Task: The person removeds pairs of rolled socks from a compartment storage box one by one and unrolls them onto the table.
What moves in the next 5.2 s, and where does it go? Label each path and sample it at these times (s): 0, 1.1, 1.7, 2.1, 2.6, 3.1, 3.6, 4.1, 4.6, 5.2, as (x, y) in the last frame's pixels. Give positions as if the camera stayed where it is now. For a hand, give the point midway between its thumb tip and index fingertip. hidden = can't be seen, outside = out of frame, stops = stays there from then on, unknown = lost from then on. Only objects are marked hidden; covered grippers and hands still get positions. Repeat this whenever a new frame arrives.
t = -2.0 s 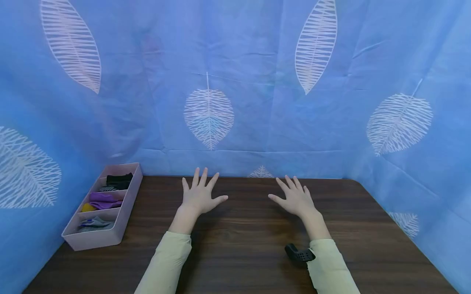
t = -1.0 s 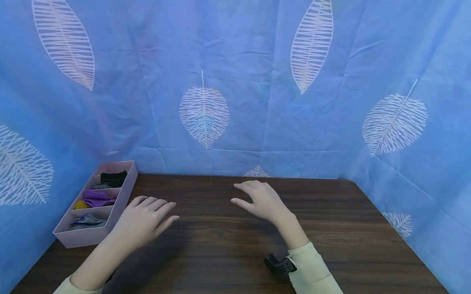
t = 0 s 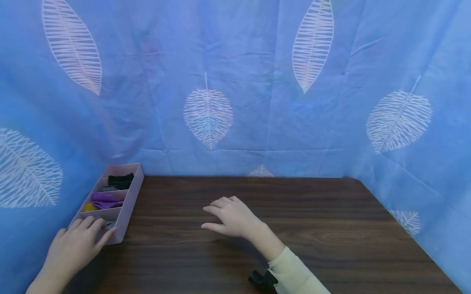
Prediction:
gray sock with blue logo: (109, 225) (109, 225) (109, 225) (109, 225) (109, 225) (109, 225) (95, 220) (97, 220) (91, 211) (79, 209)
right hand: (208, 218) (152, 220) (132, 217) (123, 219) (117, 222) (112, 228) (112, 230) (109, 231) (110, 227) (112, 213)

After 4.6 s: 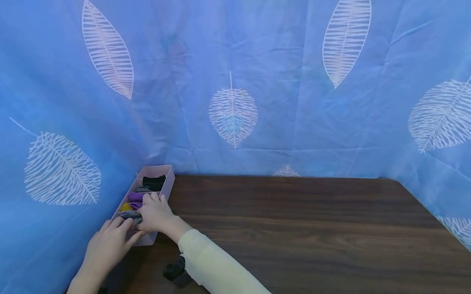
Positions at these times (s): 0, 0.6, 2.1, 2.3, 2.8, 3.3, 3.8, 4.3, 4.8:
gray sock with blue logo: (130, 216) (126, 210) (219, 204) (232, 203) (259, 200) (270, 202) (275, 203) stops
left hand: (145, 234) (145, 231) (144, 232) (143, 233) (143, 236) (143, 237) (156, 226) (211, 200) (262, 191)
right hand: (142, 224) (144, 211) (231, 204) (243, 204) (269, 200) (280, 202) (286, 196) (284, 198) (284, 199)

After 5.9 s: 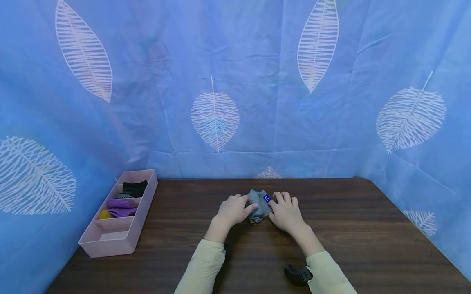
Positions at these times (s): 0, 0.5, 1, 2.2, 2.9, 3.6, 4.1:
gray sock with blue logo: (259, 205) (266, 210) (272, 220) (269, 223) (266, 223) (264, 222) (264, 220)
left hand: (259, 206) (266, 208) (271, 213) (273, 206) (270, 201) (268, 199) (266, 195)
right hand: (273, 208) (277, 227) (277, 244) (274, 252) (273, 257) stops

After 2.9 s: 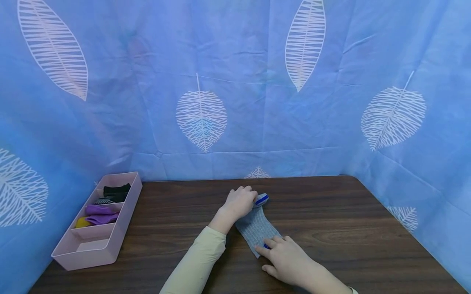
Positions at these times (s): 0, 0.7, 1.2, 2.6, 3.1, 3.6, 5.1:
gray sock with blue logo: (255, 225) (254, 223) (253, 221) (254, 220) (260, 220) (278, 216) (321, 234)
left hand: (260, 202) (257, 200) (256, 195) (261, 200) (259, 202) (263, 210) (319, 271)
right hand: (263, 259) (263, 260) (263, 260) (263, 259) (275, 245) (300, 225) (326, 219)

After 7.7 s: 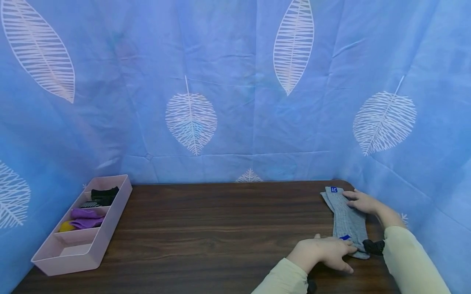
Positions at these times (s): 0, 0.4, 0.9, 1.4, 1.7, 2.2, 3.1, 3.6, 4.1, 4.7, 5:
gray sock with blue logo: (348, 221) (348, 217) (346, 210) (330, 207) (318, 208) (305, 211) (302, 214) (303, 216) stops
gray sock with blue logo: hidden hidden (352, 241) (352, 241) (352, 241) (352, 241) (336, 230) (338, 229) (348, 227) (347, 227) (342, 223)
right hand: (350, 197) (352, 193) (351, 186) (335, 182) (326, 184) (315, 189) (327, 205) (338, 215) (345, 217) (339, 213) (333, 211)

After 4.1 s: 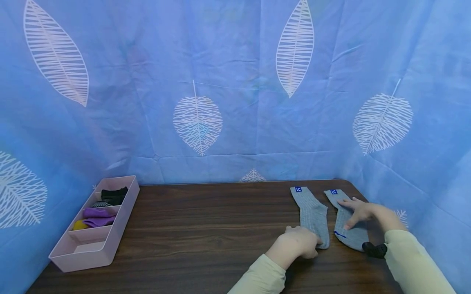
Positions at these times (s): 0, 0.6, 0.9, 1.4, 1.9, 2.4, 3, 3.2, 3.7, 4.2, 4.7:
right hand: (346, 214) (341, 210) (334, 208) (303, 213) (270, 226) (237, 236) (194, 242) (178, 246) (150, 243) (129, 232) (114, 215)

